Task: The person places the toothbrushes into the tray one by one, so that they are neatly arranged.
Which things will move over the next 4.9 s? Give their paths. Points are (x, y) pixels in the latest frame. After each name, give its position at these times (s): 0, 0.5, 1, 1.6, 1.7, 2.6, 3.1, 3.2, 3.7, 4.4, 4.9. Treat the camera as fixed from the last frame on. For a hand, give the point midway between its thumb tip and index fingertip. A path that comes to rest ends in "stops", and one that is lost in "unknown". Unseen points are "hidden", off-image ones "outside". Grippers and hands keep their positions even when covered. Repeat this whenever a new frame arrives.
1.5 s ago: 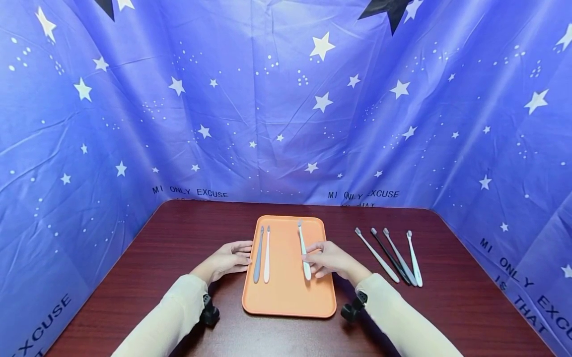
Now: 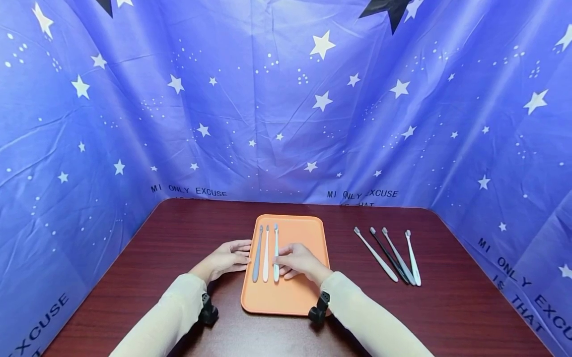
right hand: (279, 259) (277, 260) (277, 260) (278, 258) (278, 258) (278, 258) (280, 257) (281, 256) (290, 253) (312, 250) (334, 251)

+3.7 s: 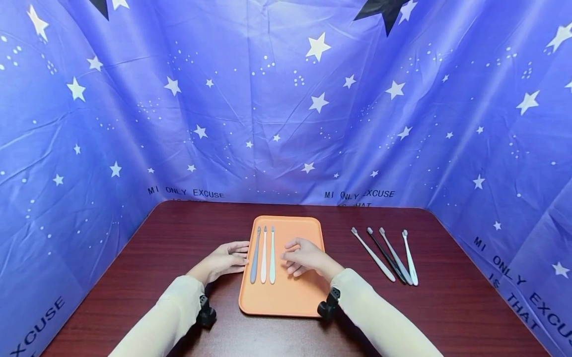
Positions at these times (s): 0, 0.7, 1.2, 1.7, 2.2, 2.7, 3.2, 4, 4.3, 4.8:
right hand: (287, 254) (310, 251) (331, 251) (355, 248) (376, 254) (384, 257) (385, 260) (381, 263) stops

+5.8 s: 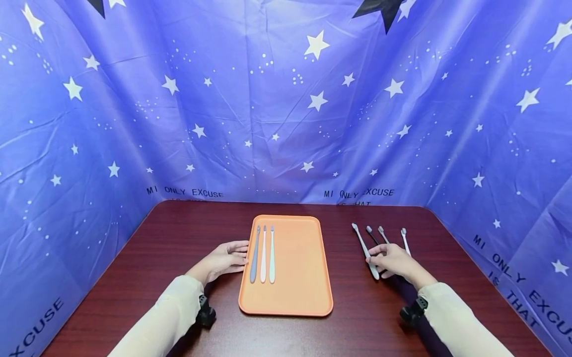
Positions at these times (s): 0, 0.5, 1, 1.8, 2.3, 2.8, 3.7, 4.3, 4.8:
light gray toothbrush: (366, 252) (354, 249) (339, 247) (310, 252) (300, 252) (289, 254) (284, 254) stops
right hand: (372, 259) (360, 255) (347, 254) (317, 259) (305, 259) (293, 259) (288, 259) stops

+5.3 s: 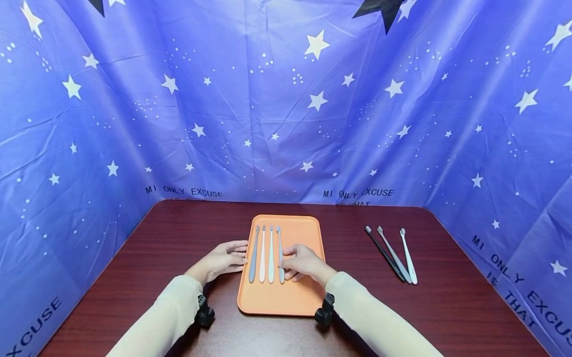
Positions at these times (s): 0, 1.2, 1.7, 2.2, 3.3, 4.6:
right hand: (284, 261) (284, 260) (284, 260) (286, 259) (303, 252) (354, 247)

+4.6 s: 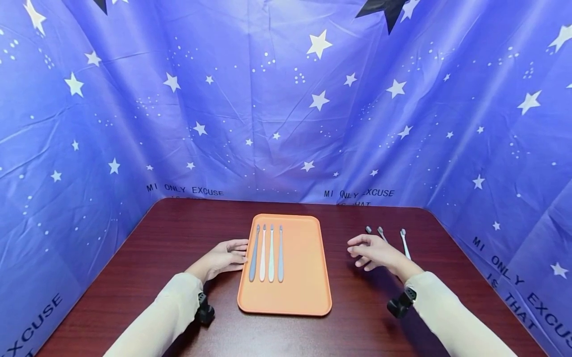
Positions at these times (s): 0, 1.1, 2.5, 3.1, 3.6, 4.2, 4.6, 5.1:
black toothbrush: (371, 233) (371, 233) (381, 256) (381, 257) (379, 257) (372, 255) (367, 251) (358, 249)
right hand: (354, 247) (397, 256) (394, 265) (391, 266) (389, 266) (385, 263) (380, 259) (367, 257)

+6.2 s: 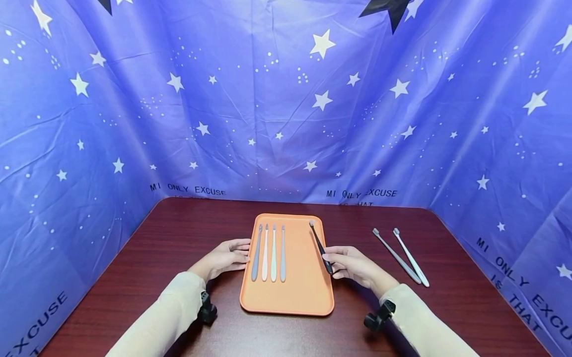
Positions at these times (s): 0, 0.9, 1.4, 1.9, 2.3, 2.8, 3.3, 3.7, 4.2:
black toothbrush: (321, 249) (299, 249) (295, 252) stops
right hand: (328, 256) (305, 257) (299, 259) stops

